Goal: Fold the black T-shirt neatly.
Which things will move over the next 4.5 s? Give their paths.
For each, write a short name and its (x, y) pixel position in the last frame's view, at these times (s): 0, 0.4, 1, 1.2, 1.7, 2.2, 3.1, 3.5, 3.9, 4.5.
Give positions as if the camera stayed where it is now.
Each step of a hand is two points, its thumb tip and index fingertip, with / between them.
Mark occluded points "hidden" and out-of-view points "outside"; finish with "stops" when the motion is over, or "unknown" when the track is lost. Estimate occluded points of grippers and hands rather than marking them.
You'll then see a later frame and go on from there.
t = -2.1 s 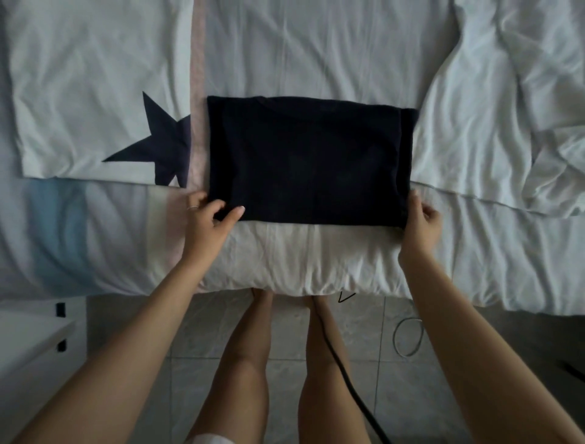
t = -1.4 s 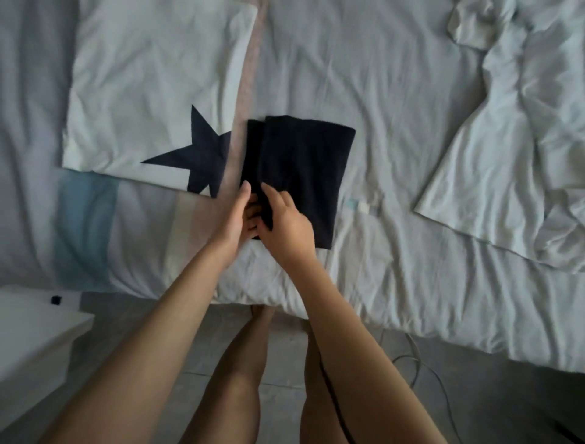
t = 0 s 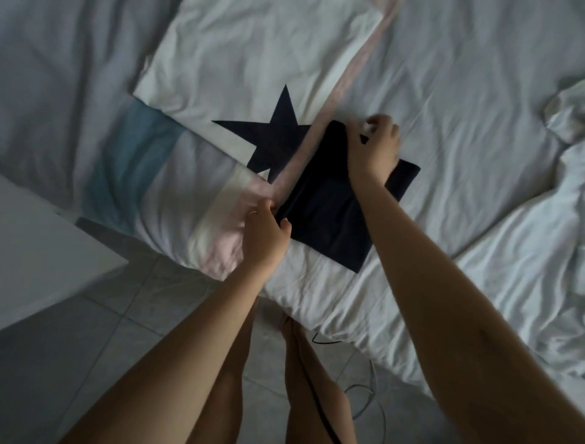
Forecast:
black T-shirt: (336, 197) (351, 193) outside (276, 74) (266, 93) stops
left hand: (283, 215)/(271, 203) (303, 214)/(293, 222) outside (204, 61)/(208, 73) (216, 107)/(190, 100) (211, 109)/(181, 103) (283, 156)/(209, 78) (283, 154)/(207, 76) (284, 156)/(210, 74) (279, 167)/(223, 78)
right hand: (351, 122)/(365, 123) (351, 234)/(363, 229) (353, 72)/(352, 60) (273, 126)/(276, 128) (270, 148)/(275, 146) (274, 127)/(279, 130) (253, 84)/(241, 50) (234, 95)/(221, 49) (291, 61)/(317, 12) (328, 122)/(353, 83)

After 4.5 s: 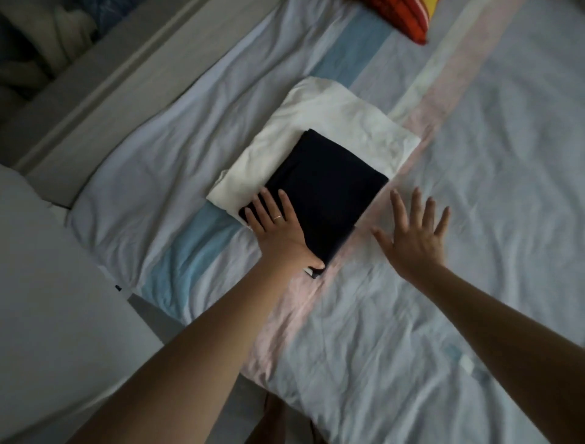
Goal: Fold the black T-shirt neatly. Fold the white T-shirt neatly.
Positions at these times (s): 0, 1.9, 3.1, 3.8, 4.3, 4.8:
right hand: (374, 227)/(398, 194) outside unknown

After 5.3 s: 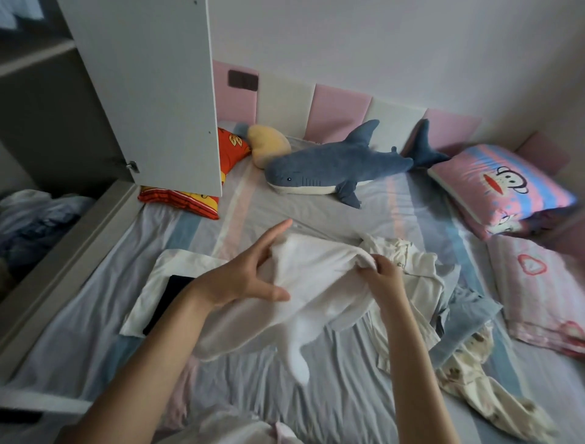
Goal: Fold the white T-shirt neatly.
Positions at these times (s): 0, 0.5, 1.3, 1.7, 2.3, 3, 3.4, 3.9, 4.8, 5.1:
white Calvin Klein T-shirt: (302, 293) (283, 314) (273, 332) (291, 333) (301, 325) (359, 310) (338, 316) (334, 302) (339, 293) (328, 289)
left hand: (291, 302)/(296, 227) (305, 307)/(310, 250) (309, 311)/(309, 290) (302, 286)/(293, 281) (307, 289)/(294, 287) (313, 326)/(307, 311) (271, 277)/(272, 265) (256, 243)/(258, 249) (261, 217)/(254, 213) (275, 230)/(263, 228)
right hand: (353, 273)/(354, 260) (337, 259)/(333, 267) (309, 294)/(314, 286) (326, 290)/(327, 287) (347, 255)/(332, 247) (416, 244)/(409, 236) (447, 258)/(443, 257) (451, 248)/(448, 247) (459, 257)/(454, 257) (415, 280)/(416, 299)

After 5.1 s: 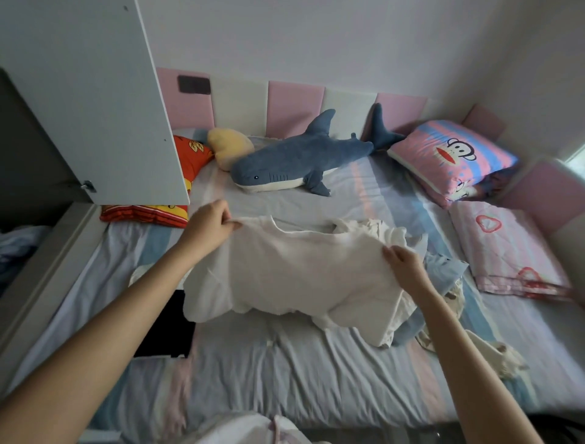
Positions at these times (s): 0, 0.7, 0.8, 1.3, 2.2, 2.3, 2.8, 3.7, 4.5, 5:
white Calvin Klein T-shirt: (302, 275) (297, 299) (293, 280) (282, 128) (270, 281) (271, 289) (274, 305) (274, 290) stops
left hand: (241, 226)/(228, 226) (219, 216)/(222, 215) (209, 185)/(216, 187) (188, 42)/(197, 35) (204, 354)/(209, 353) (203, 366)/(208, 364) (212, 376)/(212, 377) (265, 247)/(259, 233) stops
right hand: (379, 251)/(381, 268) (387, 254)/(392, 250) (382, 222)/(387, 223) (403, 96)/(408, 91) (332, 348)/(330, 348) (333, 358)/(332, 359) (328, 367)/(328, 367) (287, 243)/(292, 234) (324, 234)/(328, 229) (333, 237)/(334, 236)

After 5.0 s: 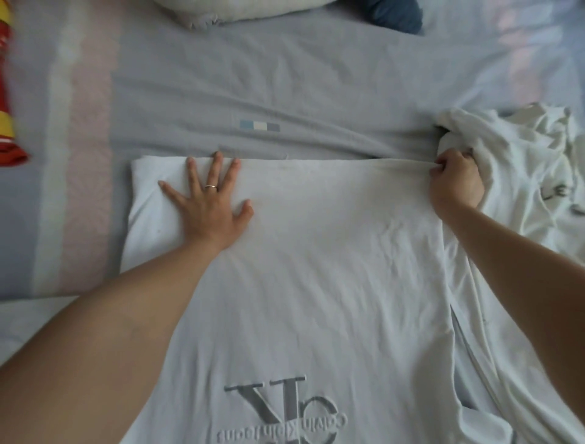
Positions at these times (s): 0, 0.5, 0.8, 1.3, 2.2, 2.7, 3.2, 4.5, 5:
white Calvin Klein T-shirt: (292, 316) (291, 312) (291, 312) (291, 312) (226, 277) (220, 277) (237, 290) (268, 358) (278, 373)
left hand: (246, 202)/(232, 160) (246, 202)/(233, 161) (247, 202)/(234, 161) (251, 200)/(237, 164) (126, 166)/(120, 157) (98, 163)/(80, 151) (113, 185)/(91, 158) (106, 382)/(81, 343) outside/(222, 424)
right hand: (443, 167)/(442, 161) (335, 220)/(331, 187) (376, 187)/(393, 159) (267, 193)/(279, 162) (263, 194)/(278, 162) (262, 193)/(277, 161) (263, 193)/(277, 161) (258, 233)/(274, 202) outside

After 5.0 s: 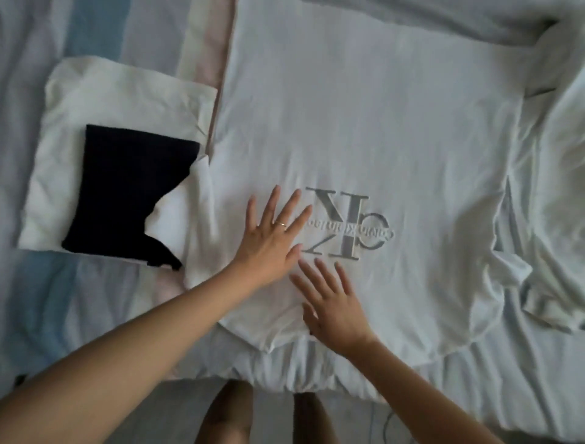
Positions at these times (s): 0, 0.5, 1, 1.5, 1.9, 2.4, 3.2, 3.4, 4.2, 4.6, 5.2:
white Calvin Klein T-shirt: (356, 174) (356, 174) (359, 176) (363, 186) (369, 187) (344, 186) (343, 186) (342, 185) (347, 190) (346, 191) (350, 199)
left hand: (297, 242)/(304, 202) (265, 287)/(265, 239) (396, 336)/(390, 325) (492, 366)/(483, 322) (411, 249)/(439, 266) (428, 299)/(407, 274) (389, 279)/(380, 277) (382, 274)/(375, 270) (386, 274)/(380, 276) (380, 265)/(373, 262) (415, 294)/(403, 245)
right hand: (304, 304)/(292, 273) (494, 343)/(509, 336) (494, 283)/(501, 274) (524, 294)/(523, 286) (497, 246)/(489, 251) (438, 251)/(431, 225) (443, 230)/(435, 219) (446, 220)/(440, 216) (445, 215)/(446, 211) (452, 203)/(453, 200) (458, 208)/(462, 182)

